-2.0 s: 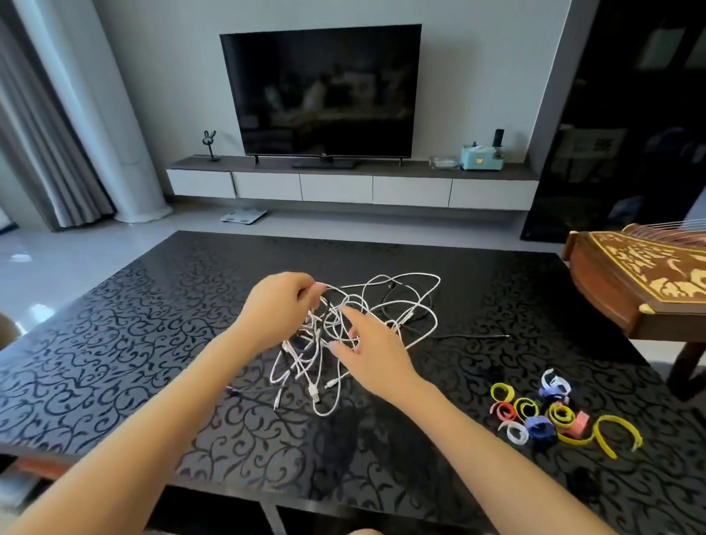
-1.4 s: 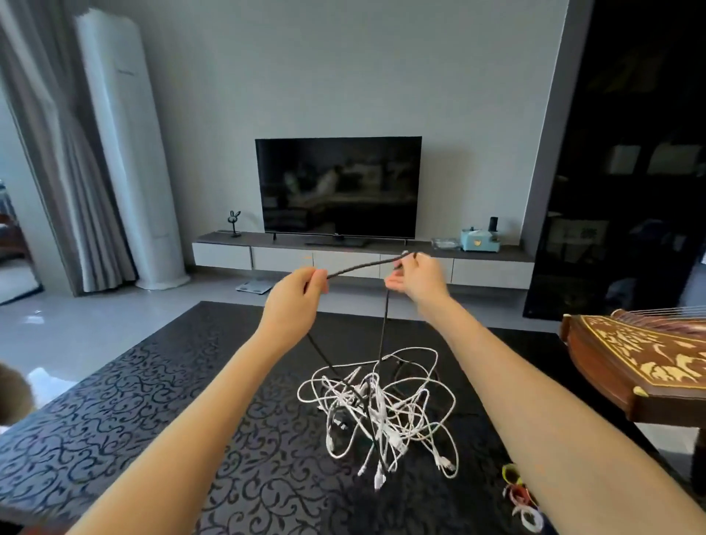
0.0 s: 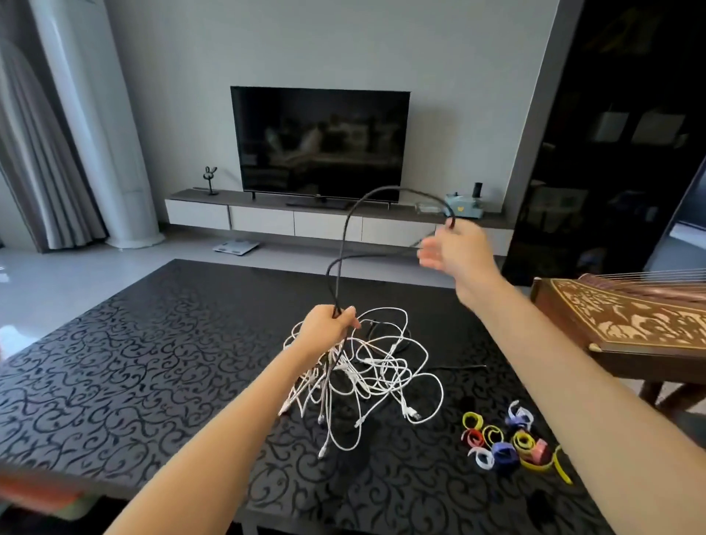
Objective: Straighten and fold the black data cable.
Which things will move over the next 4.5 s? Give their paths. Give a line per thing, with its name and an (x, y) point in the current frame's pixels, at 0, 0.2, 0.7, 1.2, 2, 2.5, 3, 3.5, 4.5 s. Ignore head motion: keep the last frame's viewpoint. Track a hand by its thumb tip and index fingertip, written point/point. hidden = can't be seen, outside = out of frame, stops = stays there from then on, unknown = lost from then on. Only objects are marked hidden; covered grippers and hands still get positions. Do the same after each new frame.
black data cable: (370, 199) (353, 259) (358, 247) (316, 173) (327, 225) (326, 185) (355, 199) (391, 246) (353, 221)
tangle of white cables: (362, 370) (357, 363) (345, 359) (373, 332) (355, 359) (390, 316) (381, 350) (381, 350) (401, 313)
left hand: (353, 305)/(359, 328) (354, 261)/(361, 287) (360, 195)/(372, 222) (277, 179)/(296, 193) (295, 144)/(318, 165) (259, 198)/(282, 216) (351, 244)/(344, 230) (393, 282)/(382, 275) (338, 204)/(343, 207)
right hand: (442, 231)/(429, 234) (379, 339)/(395, 323) (340, 306)/(343, 317) (368, 182)/(368, 187) (328, 317)/(324, 306) (399, 142)/(386, 149) (377, 108)/(361, 112) (416, 176)/(400, 179) (389, 250)/(387, 257)

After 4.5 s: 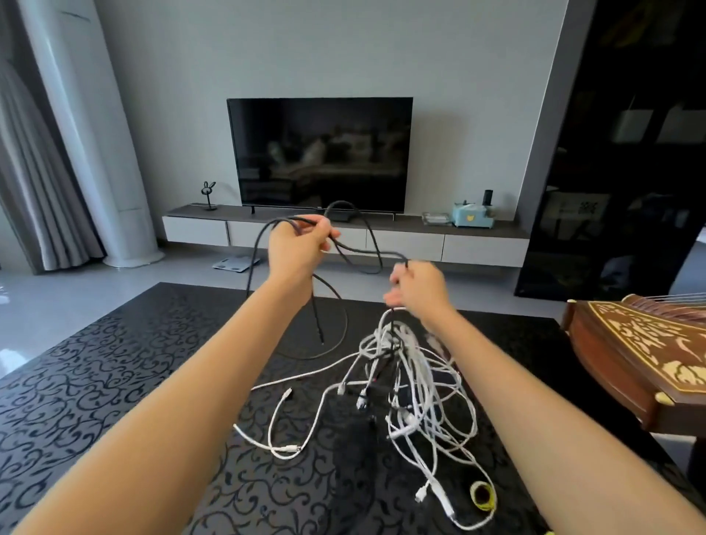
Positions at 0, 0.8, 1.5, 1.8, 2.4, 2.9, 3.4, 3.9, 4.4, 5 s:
black data cable: (344, 245) (375, 297) (422, 304) (255, 348) (284, 352) (302, 357) (295, 288) (132, 319) (346, 297) (496, 341)
tangle of white cables: (410, 392) (399, 374) (345, 385) (343, 399) (337, 403) (370, 382) (365, 419) (365, 360) (376, 403) (368, 407)
small rolled yellow strap: (483, 495) (408, 403) (397, 409) (392, 412) hidden hidden (387, 427) (386, 430) (393, 435) (395, 438)
left hand: (325, 223)/(330, 227) (394, 352)/(360, 338) (278, 383)/(280, 399) (298, 368)/(292, 386) (318, 374)/(311, 391) (334, 361)/(328, 371) (333, 281)/(333, 296) (210, 301)/(205, 320) (385, 314)/(377, 307) (299, 342)/(293, 366)
right hand: (393, 278)/(391, 287) (383, 207)/(371, 236) (602, 198)/(573, 213) (479, 377)/(486, 387) (347, 388)/(365, 387) (390, 303)/(394, 322) (363, 356)/(381, 370) (487, 205)/(476, 228) (369, 230)/(379, 253) (476, 215)/(476, 234)

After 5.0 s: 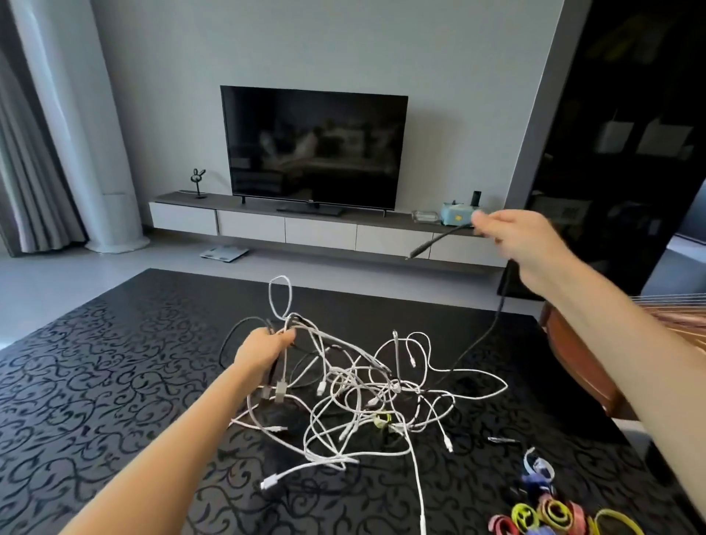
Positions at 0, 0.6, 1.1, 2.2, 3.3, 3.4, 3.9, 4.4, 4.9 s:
black data cable: (480, 331) (314, 320) (369, 199) (346, 493) (214, 376) (211, 392) (292, 417) (310, 388) (289, 298)
tangle of white cables: (359, 392) outside stops
left hand: (294, 329)/(287, 352) (342, 283)/(331, 312) (335, 290)/(334, 326) (357, 404)/(372, 453) (227, 329)/(250, 355) (250, 354)/(253, 391) (316, 438)/(318, 435) (298, 435)/(327, 415) (293, 332)/(295, 312)
right hand: (467, 214)/(466, 232) (369, 336)/(382, 287) (458, 210)/(446, 241) (352, 477)/outside (365, 380)/(359, 390) (356, 382)/(349, 394) (320, 339)/(324, 364) (314, 338)/(326, 363) (319, 433)/(294, 401)

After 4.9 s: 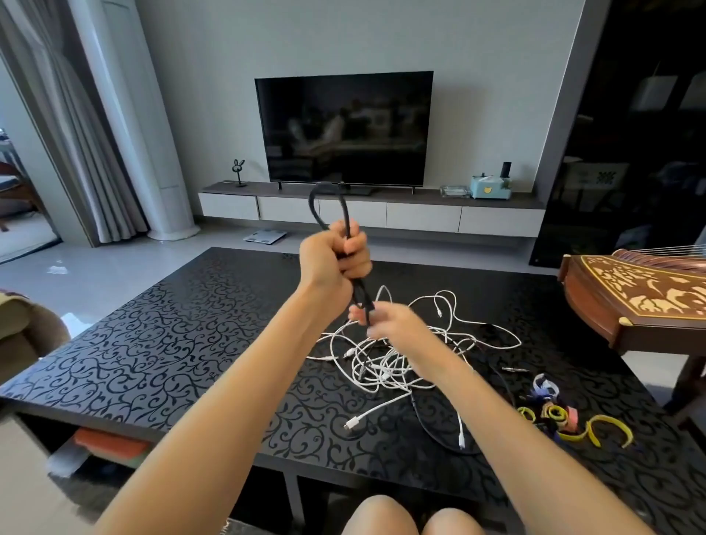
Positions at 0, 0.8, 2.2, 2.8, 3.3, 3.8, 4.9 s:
black data cable: (344, 237) (289, 221) (384, 311) (362, 297) (315, 264) (310, 235) (371, 270)
left hand: (349, 254)/(351, 239) (289, 196)/(303, 206) (394, 288)/(381, 328) (393, 276)/(406, 303) (291, 217)/(309, 248) (330, 197)/(325, 230) (380, 246)/(393, 268)
right hand: (367, 332)/(348, 313) (432, 28)/(409, 32) (434, 200)/(428, 238) (388, 305)/(389, 329) (401, 367)/(415, 386) (383, 148)/(373, 153) (379, 207)/(384, 230)

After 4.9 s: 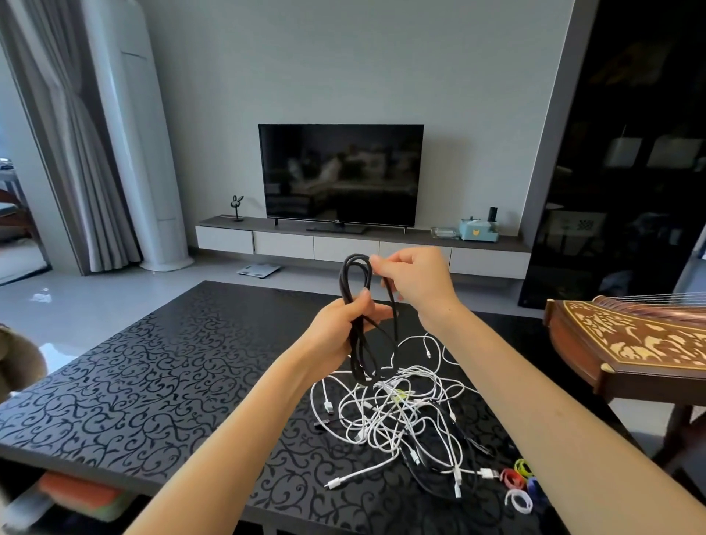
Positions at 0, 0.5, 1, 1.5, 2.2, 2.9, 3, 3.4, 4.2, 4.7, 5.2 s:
black data cable: (360, 314) (353, 299) (248, 214) (332, 274) (361, 314) (344, 301) (328, 301) (231, 281) (380, 385) (371, 392) (363, 388)
left hand: (369, 291)/(381, 313) (356, 261)/(365, 287) (259, 192)/(262, 227) (322, 221)/(347, 266) (367, 274)/(369, 315) (362, 285)/(361, 309) (340, 273)/(341, 297) (222, 247)/(232, 268) (395, 338)/(416, 386) (392, 365)/(383, 393) (373, 338)/(371, 374)
right hand: (368, 255)/(372, 277) (378, 287)/(355, 300) (418, 357)/(416, 379) (357, 209)/(349, 231) (382, 245)/(387, 259) (363, 329)/(369, 349) (372, 352)/(383, 375) (424, 402)/(425, 425) (377, 290)/(385, 321) (424, 279)/(422, 303) (379, 386)/(384, 407)

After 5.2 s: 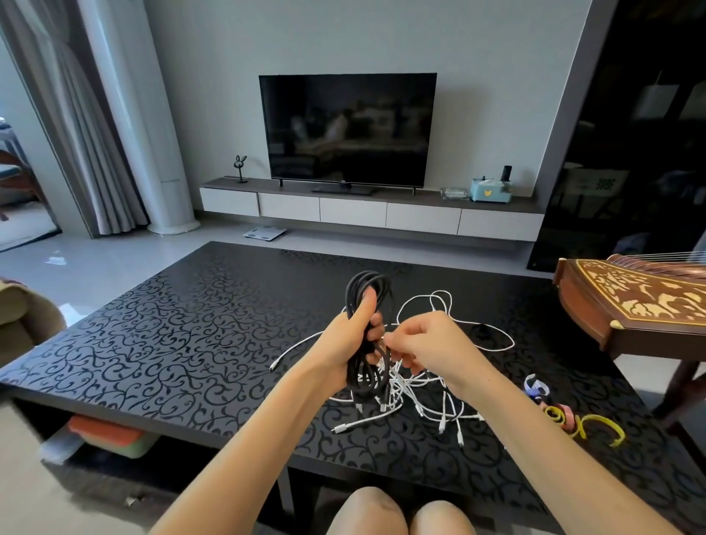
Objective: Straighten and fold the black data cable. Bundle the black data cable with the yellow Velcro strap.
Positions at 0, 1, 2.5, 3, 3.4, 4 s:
black data cable: (368, 336) (456, 391) (470, 404) (501, 412) (482, 427) (492, 380)
long yellow Velcro strap: (598, 425) (598, 425) (595, 409) (594, 371) (573, 374) (570, 368)
left hand: (379, 287)/(377, 324) (467, 426)/(453, 409) (501, 364)/(490, 380) (537, 379)/(522, 386) (497, 370)/(506, 400) (485, 348)/(485, 379)
right hand: (384, 336)/(389, 355) (438, 366)/(447, 388) (606, 417)/(605, 422) (555, 408)/(557, 413) (518, 411)/(534, 411) (551, 420)/(535, 393)

